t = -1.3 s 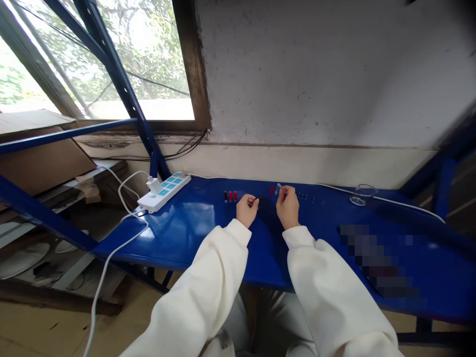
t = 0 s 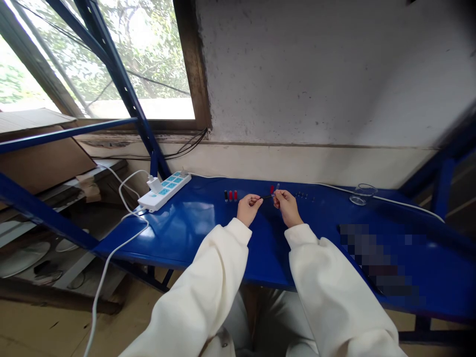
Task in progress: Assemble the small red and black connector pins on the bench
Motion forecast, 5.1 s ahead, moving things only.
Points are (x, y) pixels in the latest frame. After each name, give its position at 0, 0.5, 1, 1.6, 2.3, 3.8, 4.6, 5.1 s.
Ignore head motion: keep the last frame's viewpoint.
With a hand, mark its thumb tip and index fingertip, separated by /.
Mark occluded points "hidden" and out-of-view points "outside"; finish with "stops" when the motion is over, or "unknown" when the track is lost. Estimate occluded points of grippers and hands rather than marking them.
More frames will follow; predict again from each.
small black connector pin: (263, 197) (264, 198) (264, 194) (242, 195) stops
small red connector pin: (271, 188) (271, 188) (271, 188) (271, 188) (271, 188) (272, 190) (266, 200) (257, 197)
small clear plastic sleeve: (277, 186) (277, 186) (277, 186) (277, 186) (277, 186) (278, 187) (271, 193) (266, 198)
left hand: (262, 200)/(260, 199) (263, 200)/(261, 199) (267, 194)/(266, 193) (244, 193)/(243, 192) (241, 192)/(242, 191) (263, 203)/(264, 207) (262, 204)/(266, 195) (254, 197)/(254, 196)
right hand: (276, 189)/(276, 194) (272, 192)/(273, 197) (271, 192)/(269, 194) (269, 195)/(269, 195) (269, 196)/(269, 196) (271, 193)/(279, 195) (267, 202)/(267, 202) (266, 204)/(266, 205)

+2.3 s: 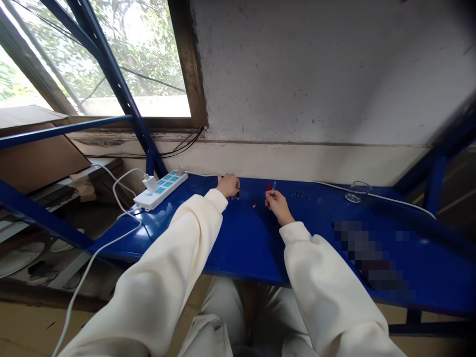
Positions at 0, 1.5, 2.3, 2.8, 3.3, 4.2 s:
small red connector pin: (269, 185) (269, 188) (262, 198) (253, 195) (254, 195) (261, 197)
small clear plastic sleeve: (274, 184) (275, 185) (267, 191) (262, 196) (262, 200) hidden
left hand: (238, 190)/(238, 190) (259, 201)/(261, 205) (258, 202)/(262, 193) (250, 195)/(251, 194) (251, 195)/(252, 194) (258, 201)/(262, 191)
right hand: (266, 194)/(266, 194) (268, 192)/(275, 193) (264, 200)/(264, 200) (262, 202)/(263, 203) (262, 203)/(262, 203) (262, 201)/(262, 198)

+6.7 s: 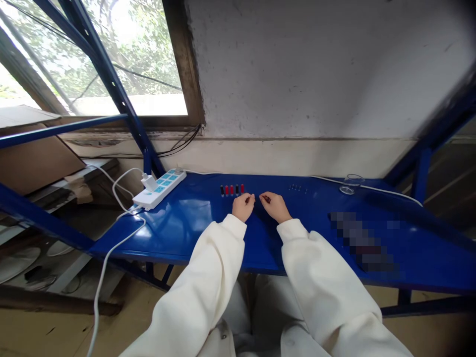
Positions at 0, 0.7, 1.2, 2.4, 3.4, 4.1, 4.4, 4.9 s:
small red connector pin: (242, 187) (242, 187) hidden (257, 191) (251, 199) (252, 200) (263, 185) (268, 182)
left hand: (254, 195)/(254, 204) (246, 196)/(246, 199) (245, 196)/(241, 179) (254, 189)/(255, 189) (253, 190)/(253, 193) (252, 191)/(254, 192) (251, 194)/(253, 194) (255, 200)/(258, 200)
right hand: (262, 197)/(258, 199) (261, 198)/(258, 200) (260, 199)/(257, 201) (265, 188)/(264, 201) (253, 198)/(254, 203) (248, 205)/(250, 206) (261, 188)/(263, 189) (266, 184)/(268, 184)

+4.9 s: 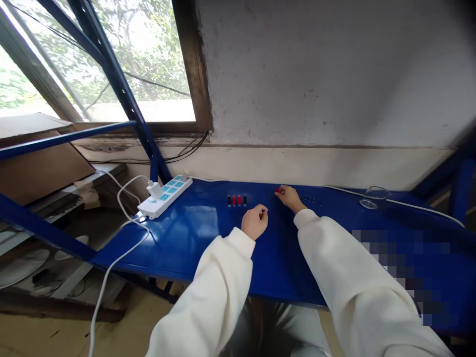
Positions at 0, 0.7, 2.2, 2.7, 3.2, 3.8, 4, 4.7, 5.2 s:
small black connector pin: (245, 199) (245, 199) (264, 206) (267, 204) (263, 207) (258, 203) (256, 201) (262, 210) (268, 207)
small clear plastic sleeve: hidden hidden hidden hidden (270, 210) (272, 205) (272, 201) (266, 204) hidden
left hand: (266, 213)/(269, 213) (264, 215)/(268, 214) (263, 202)/(263, 201) (265, 202)/(265, 204) unknown
right hand: (276, 194)/(278, 193) (277, 196)/(279, 196) (273, 198)/(272, 212) (274, 199)/(273, 213) (272, 200)/(270, 213) (278, 198)/(277, 212) (282, 196)/(278, 210) (261, 210)/(263, 211) (268, 207)/(272, 209)

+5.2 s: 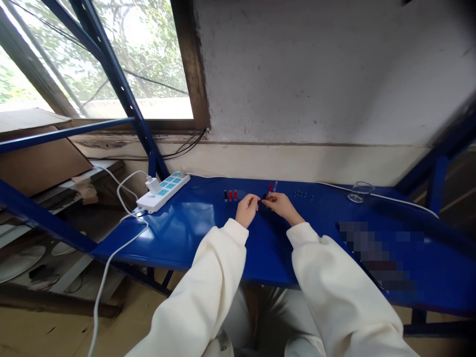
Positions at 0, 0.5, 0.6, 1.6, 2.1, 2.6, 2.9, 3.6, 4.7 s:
small black connector pin: (263, 200) (273, 190) stops
small red connector pin: (236, 194) (236, 194) (236, 194) (236, 194) (235, 194) (235, 193) (235, 192) (261, 197) (254, 202)
left hand: (257, 198)/(261, 201) (261, 205)/(264, 208) (261, 205)/(264, 208) (259, 206)/(263, 205) (244, 200)/(235, 186) (241, 198)/(236, 187) (240, 196)/(242, 192) (257, 195)/(258, 194) (253, 194)/(257, 194)
right hand: (263, 200)/(267, 203) (273, 193)/(274, 195) (271, 192)/(273, 194) (274, 194)/(276, 195) (275, 196)/(278, 194) (268, 200)/(266, 201) (269, 200)/(267, 202) (273, 192)/(271, 205) (256, 205)/(258, 206)

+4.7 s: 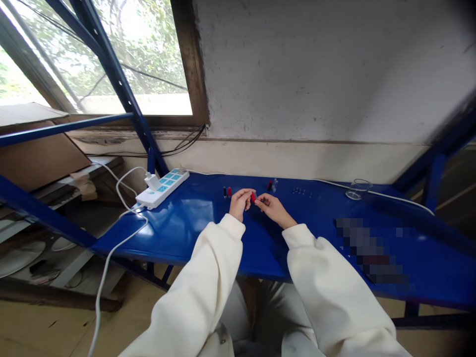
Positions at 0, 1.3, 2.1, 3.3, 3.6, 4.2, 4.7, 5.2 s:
small red connector pin: (253, 198) (270, 192) stops
small red connector pin: (229, 191) (229, 191) (229, 191) (231, 191) (231, 191) (257, 195) (251, 192) (247, 191)
small clear plastic sleeve: (254, 191) hidden (275, 189) stops
left hand: (252, 191)/(255, 191) (252, 198)/(254, 196) (257, 203)/(261, 202) (239, 197)/(228, 182) (236, 194)/(232, 188) (256, 193)/(255, 193) (248, 187)/(248, 193) (251, 190)/(249, 192)
right hand: (255, 201)/(256, 203) (266, 196)/(268, 197) (269, 193)/(271, 195) (275, 197)/(279, 196) (270, 198)/(272, 200) (264, 191)/(262, 202) (262, 193)/(262, 195) (265, 201)/(263, 199)

